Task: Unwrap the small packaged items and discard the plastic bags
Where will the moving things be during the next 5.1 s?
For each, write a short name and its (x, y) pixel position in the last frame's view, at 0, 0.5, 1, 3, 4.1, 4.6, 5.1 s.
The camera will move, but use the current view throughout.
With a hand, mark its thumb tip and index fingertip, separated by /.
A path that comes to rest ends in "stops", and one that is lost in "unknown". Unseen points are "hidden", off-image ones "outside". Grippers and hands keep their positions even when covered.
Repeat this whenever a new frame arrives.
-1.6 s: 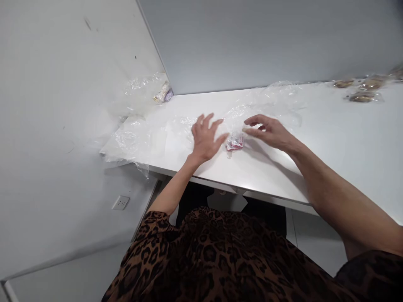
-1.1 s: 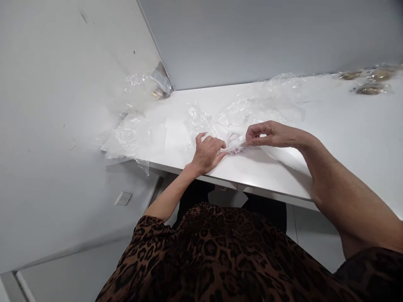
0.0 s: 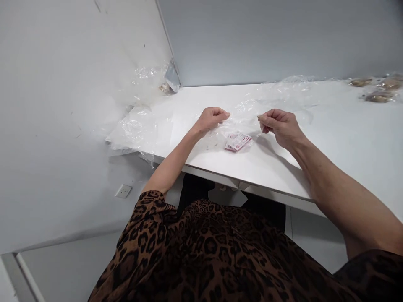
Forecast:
red and white packets: (238, 142) (256, 136) (255, 143) (262, 149) (338, 139) (324, 142) (301, 147)
clear plastic wrap of red packets: (233, 128) (247, 128) (248, 125) (239, 134) (254, 130) (249, 135) (227, 138)
left hand: (232, 112)/(226, 119) (244, 150)/(242, 125) (237, 157)/(237, 161) (234, 141)/(228, 122) (231, 140)/(226, 124) (231, 137)/(219, 116) (226, 138)/(231, 130)
right hand: (255, 117)/(263, 122) (280, 97)/(288, 106) (278, 110)/(289, 113) (260, 155)/(260, 147) (340, 132)/(344, 125) (267, 122)/(270, 123) (227, 149)/(226, 130)

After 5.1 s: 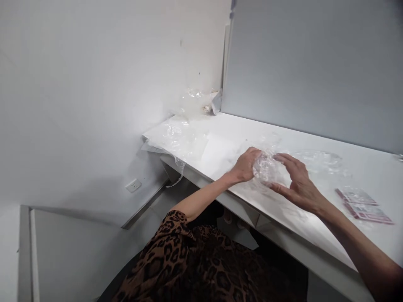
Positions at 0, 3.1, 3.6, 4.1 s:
clear plastic wrap of red packets: (268, 169) (190, 146) stops
silver foil packets with green labels: (217, 102) (229, 121) (268, 144) (268, 144)
clear plastic wrap of silver packets: hidden (231, 118) (273, 140) (273, 140)
left hand: (266, 169)/(273, 163) (190, 144)/(190, 144) stops
right hand: (268, 181)/(269, 162) (239, 124)/(243, 128) (228, 121)/(233, 123) (212, 116)/(210, 107)

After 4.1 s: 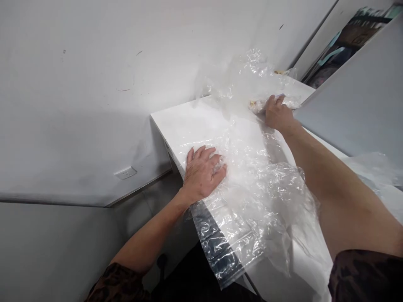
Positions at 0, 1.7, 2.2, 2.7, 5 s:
clear plastic wrap of red packets: (218, 165) (225, 168) (223, 166) (231, 172) hidden
pile of clear plastic bags: (246, 172) (246, 169) (249, 165) (227, 162) (269, 74)
gold foil packet: (268, 105) hidden hidden hidden outside
left hand: (224, 166)/(223, 162) (222, 162)/(229, 155) (221, 165)/(228, 160) (228, 163)/(231, 156) (324, 236)/(329, 208)
right hand: (269, 115)/(273, 96) (286, 148)/(277, 154) unknown

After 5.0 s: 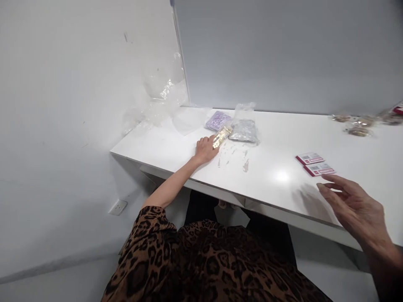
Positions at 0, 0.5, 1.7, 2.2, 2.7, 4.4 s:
red and white packets: (315, 164) (313, 159) (312, 164) outside hidden hidden
gold foil packet: (221, 137) (232, 135) (234, 132) (239, 128) (238, 128) (233, 131)
small brown snack packets: (354, 125) (354, 125) (354, 125) (354, 125) hidden (395, 118)
left hand: (217, 148)/(214, 137) (230, 150)/(225, 136) (239, 150)/(235, 137) (239, 148)/(237, 138) stops
right hand: (319, 186)/(321, 177) (303, 165)/(319, 150) (309, 168)/(305, 163) outside unknown

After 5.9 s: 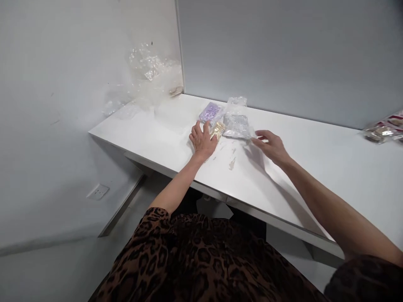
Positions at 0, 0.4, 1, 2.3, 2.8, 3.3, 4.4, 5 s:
silver foil packets with green labels: (237, 127) (235, 125) (249, 152) (268, 151) (260, 145) (260, 141) (259, 135) (264, 137)
clear plastic wrap of silver packets: (237, 118) (236, 119) (250, 148) (268, 148) (260, 144) (262, 143) (258, 141) (263, 145)
gold foil packet: (217, 131) (213, 132) (205, 143) (213, 142) stops
left hand: (213, 136)/(208, 123) (215, 135)/(211, 124) (229, 143)/(229, 139) (256, 145)/(256, 139) (246, 138)/(245, 134) (254, 133)/(253, 133) (254, 133)/(248, 142) (251, 132)/(248, 137)
right hand: (250, 139)/(253, 135) (238, 135)/(239, 135) (250, 184)/(248, 186) (286, 143)/(289, 148) (272, 148)/(274, 152) (270, 146)/(269, 151) (273, 150)/(276, 143) (288, 145)/(289, 154)

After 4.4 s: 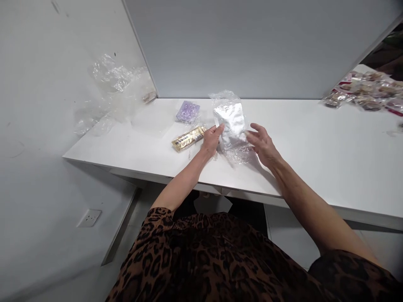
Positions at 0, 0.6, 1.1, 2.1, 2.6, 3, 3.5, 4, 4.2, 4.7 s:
silver foil packets with green labels: (231, 123) (236, 123) (234, 121) (239, 131) (235, 131) (240, 132) (244, 134) (242, 141) (241, 143) (247, 138)
clear plastic wrap of silver packets: (232, 129) (238, 132) (236, 131) (239, 141) (234, 134) (233, 136) (227, 119) (221, 142) (217, 147) (214, 153)
left hand: (226, 123)/(223, 131) (224, 122)/(222, 127) (220, 122)/(219, 127) (235, 126)/(232, 132) (228, 122)/(224, 126) (221, 116)/(219, 121) (216, 102)/(225, 101) (190, 119)/(194, 120) (188, 126)/(193, 127) (181, 140)/(187, 136)
right hand: (244, 134)/(248, 127) (256, 127)/(260, 134) (254, 133)/(259, 135) (245, 132)/(244, 131) (256, 122)/(244, 130) unknown

